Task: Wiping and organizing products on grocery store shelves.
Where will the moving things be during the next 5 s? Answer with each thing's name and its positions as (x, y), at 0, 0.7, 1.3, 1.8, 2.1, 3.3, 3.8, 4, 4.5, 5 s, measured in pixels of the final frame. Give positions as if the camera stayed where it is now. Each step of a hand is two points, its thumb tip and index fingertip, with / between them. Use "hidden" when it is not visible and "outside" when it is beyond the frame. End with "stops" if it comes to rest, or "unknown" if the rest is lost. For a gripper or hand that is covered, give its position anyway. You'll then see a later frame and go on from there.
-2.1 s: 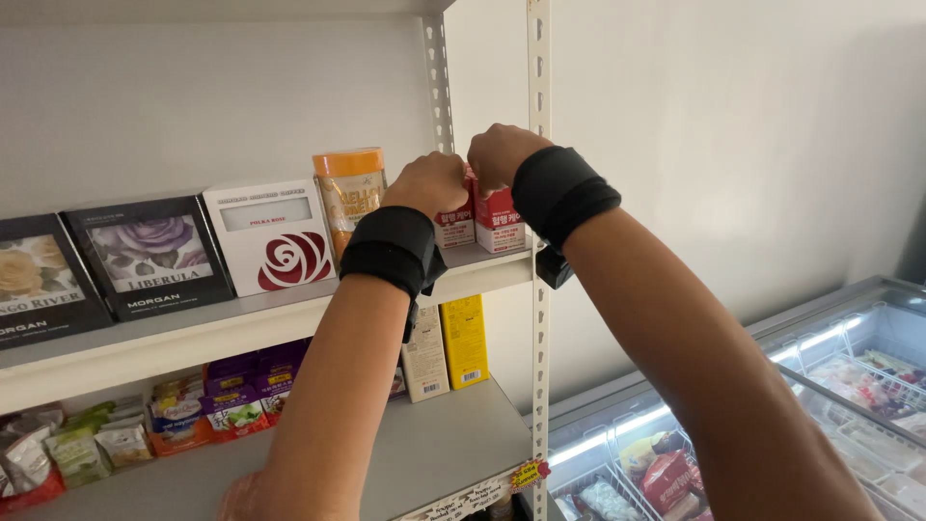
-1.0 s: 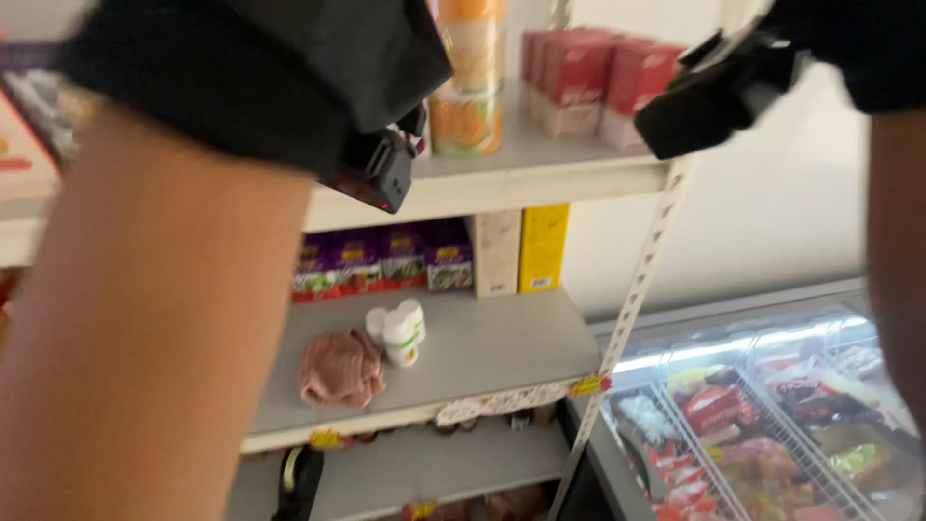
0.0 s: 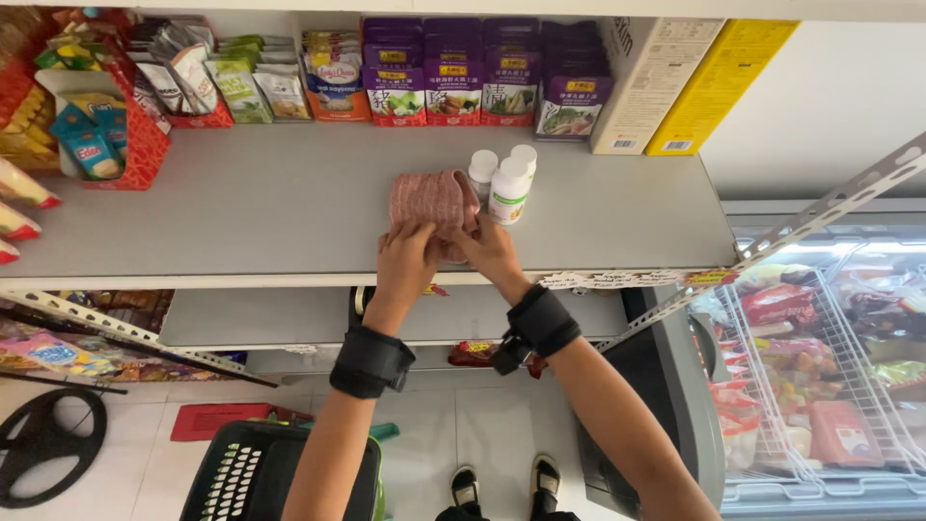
pink cloth: (433, 204) (675, 232) (768, 277) (714, 346) (720, 401) (599, 495) outside outside outside (714, 454)
large white bottle with green and orange label: (508, 192) (509, 196) (541, 233) (557, 311) (597, 404) (546, 456) outside (550, 518) (568, 498) (610, 481)
left hand: (433, 246)/(435, 226) (521, 215)/(487, 186) (559, 256)/(528, 225) (568, 338)/(540, 288) (611, 424)/(581, 345) (523, 482)/(517, 405) (548, 482)/(575, 453) (552, 471)/(563, 441) (571, 476)/(562, 417) (627, 441)/(622, 389)
right hand: (451, 232)/(467, 232) (622, 223)/(631, 204) (604, 260)/(582, 225) (601, 350)/(583, 307) (624, 390)/(607, 325) (563, 460)/(566, 385) outside/(589, 483) (567, 505)/(609, 465) (618, 479)/(620, 386) (632, 432)/(641, 396)

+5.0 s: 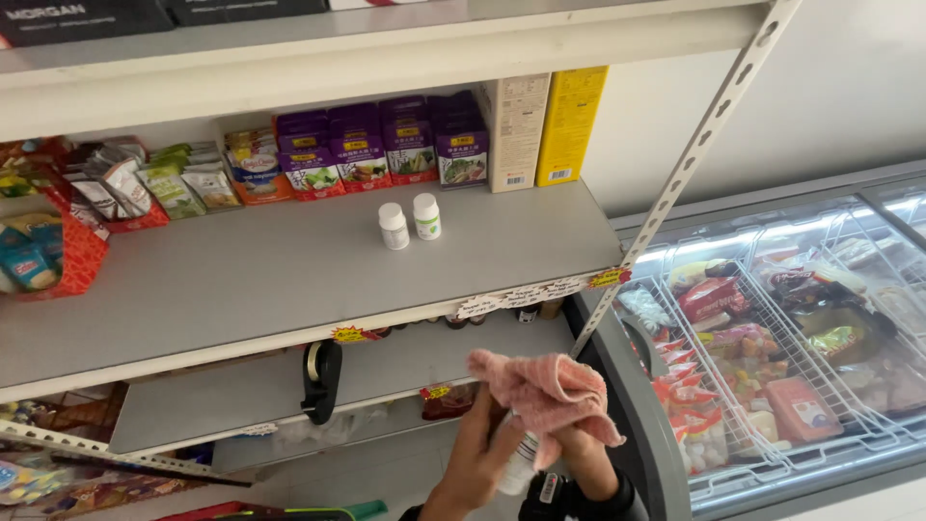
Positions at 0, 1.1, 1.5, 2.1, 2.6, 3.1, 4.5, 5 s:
pink cloth: (550, 392) (585, 325) (579, 334) (519, 355) (418, 253) (353, 257) hidden hidden
large white bottle with green and orange label: (517, 460) (573, 364) (573, 357) (581, 390) (391, 300) (290, 259) outside outside
left hand: (522, 419)/(518, 379) (556, 359)/(567, 340) (603, 364)/(570, 327) (617, 401)/(581, 357) (432, 303)/(389, 282) (309, 255)/(275, 247) outside outside
right hand: (547, 423)/(552, 390) (597, 377)/(595, 342) (600, 354)/(571, 336) (561, 379)/(552, 354) (431, 264)/(428, 241) (349, 240)/(345, 227) outside outside

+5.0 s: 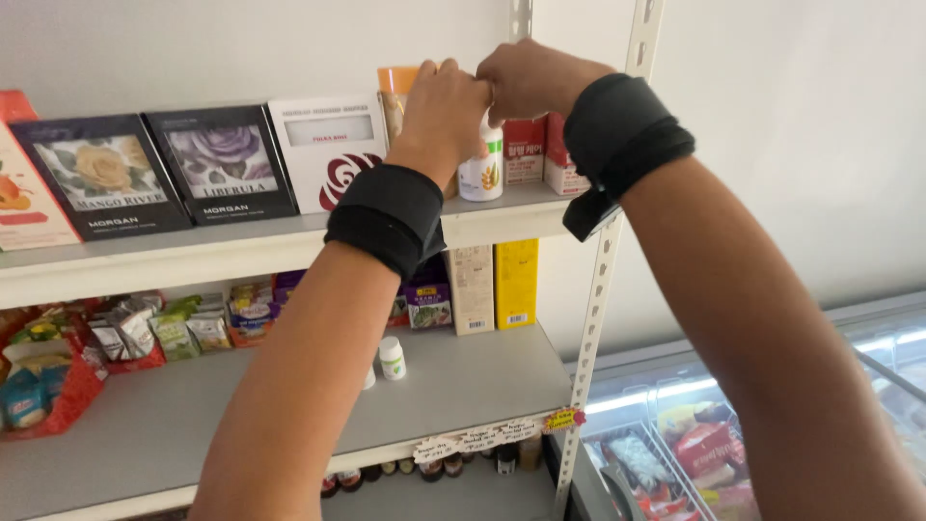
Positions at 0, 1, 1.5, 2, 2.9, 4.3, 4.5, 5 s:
pink cloth: hidden (289, 403) (289, 403) (289, 403) (312, 382) (452, 373) (422, 378) (406, 383)
left hand: (481, 150)/(479, 108) (485, 96)/(487, 92) (478, 91)/(479, 84) (484, 100)/(468, 93) (318, 384)/(303, 361) (380, 369)/(358, 356) (381, 366)/(348, 350) (390, 377)/(376, 355)
right hand: (496, 121)/(485, 92) (506, 111)/(497, 107) (501, 101)/(502, 97) (495, 99)/(498, 93) (346, 384)/(353, 365) (463, 378)/(468, 362) (429, 378)/(429, 362) (406, 384)/(407, 367)

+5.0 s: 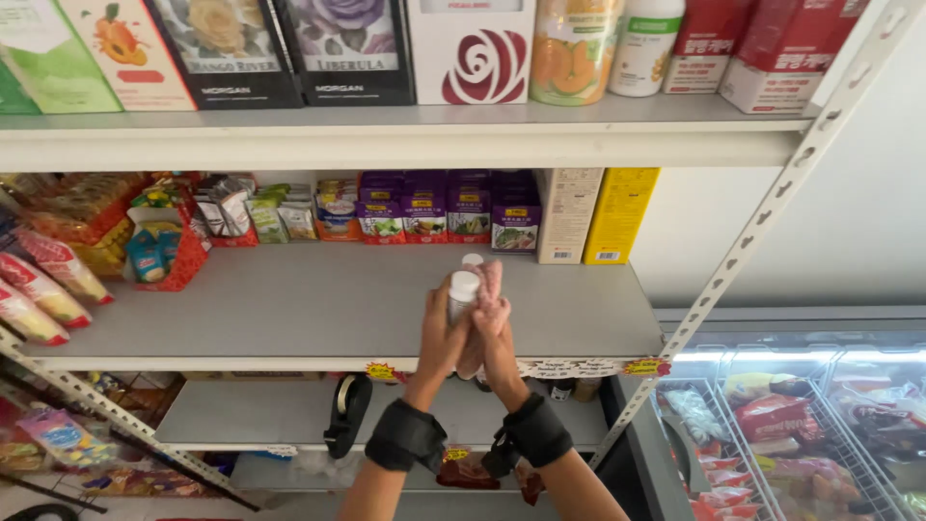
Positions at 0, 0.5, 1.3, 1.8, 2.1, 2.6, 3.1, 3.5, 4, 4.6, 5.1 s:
pink cloth: (488, 311) (452, 364) (392, 426) (378, 455) (437, 425) (424, 446) (495, 461) (536, 409) (589, 387) (578, 401) (532, 437)
medium white bottle with green label: (462, 295) (424, 339) (386, 466) (406, 467) (417, 467) (418, 465) (445, 413) (504, 409) (619, 451) (622, 433) (508, 389)
left hand: (471, 303)/(457, 277) (436, 361)/(434, 334) (397, 424)/(419, 417) (429, 463)/(438, 431) (420, 451)/(424, 445) (436, 431)/(452, 420) (464, 440)/(459, 402) (484, 420)/(492, 394) (577, 443)/(571, 418) (620, 453)/(594, 411) (532, 402)/(494, 365)
right hand: (485, 311)/(485, 293) (464, 385)/(468, 340) (415, 448)/(415, 412) (394, 492)/(396, 463) (448, 424)/(455, 411) (429, 466)/(455, 433) (500, 457)/(521, 424) (527, 435)/(531, 393) (626, 417)/(575, 386) (592, 420)/(567, 418) (528, 378)/(492, 378)

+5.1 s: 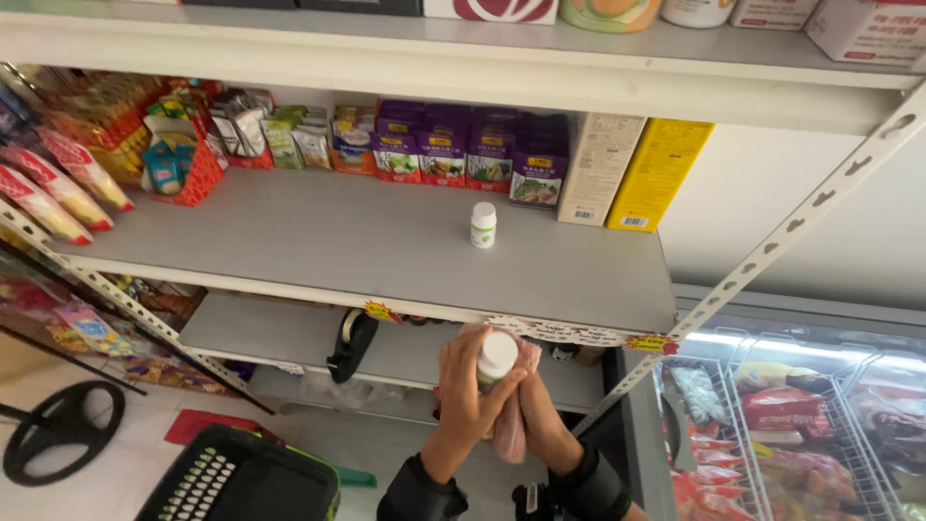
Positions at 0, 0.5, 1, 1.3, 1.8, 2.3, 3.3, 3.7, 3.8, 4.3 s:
pink cloth: (515, 408) (363, 244) (312, 342) stops
medium white bottle with green label: (495, 359) (399, 239) (390, 240) (459, 222) outside (756, 13) (784, 7) (789, 4) (786, 2) (800, 18)
left hand: (523, 372)/(488, 331) (415, 239)/(395, 218) (405, 245)/(383, 221) (477, 235)/(457, 182) (752, 7)/outside (769, 1)/outside outside outside outside outside
right hand: (525, 347)/(488, 343) (430, 227)/(453, 202) (410, 255)/(401, 212) (452, 230)/(449, 174) outside outside outside outside outside outside

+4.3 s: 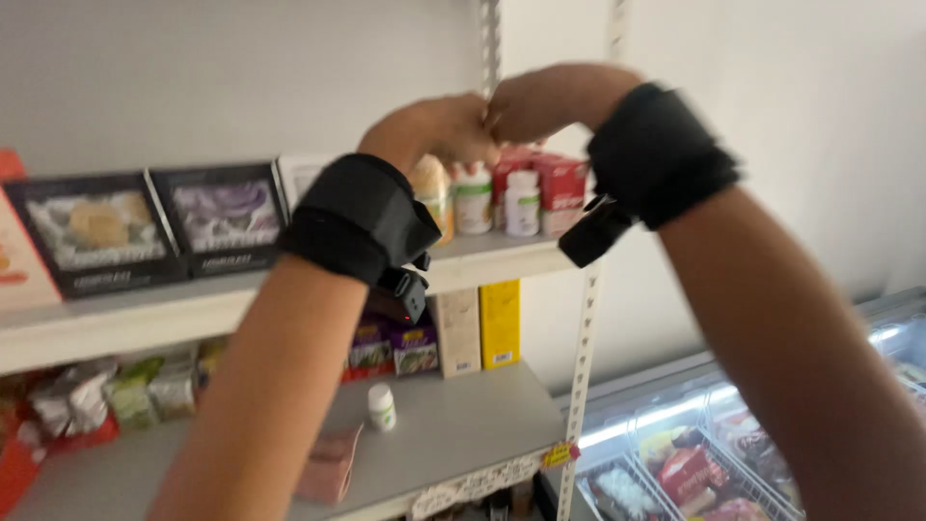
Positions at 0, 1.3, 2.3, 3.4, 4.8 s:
pink cloth: (330, 466) (362, 415) (425, 367) (413, 509) (412, 519)
small white bottle with green label: (382, 407) (382, 407) (433, 402) outside outside
left hand: (497, 163)/(493, 157) (373, 440)/(370, 421) (440, 404)/(427, 378) outside/(412, 488) outside
right hand: (500, 144)/(497, 136) (409, 411)/(403, 404) (462, 387)/(445, 369) outside/(433, 507) outside/(455, 511)

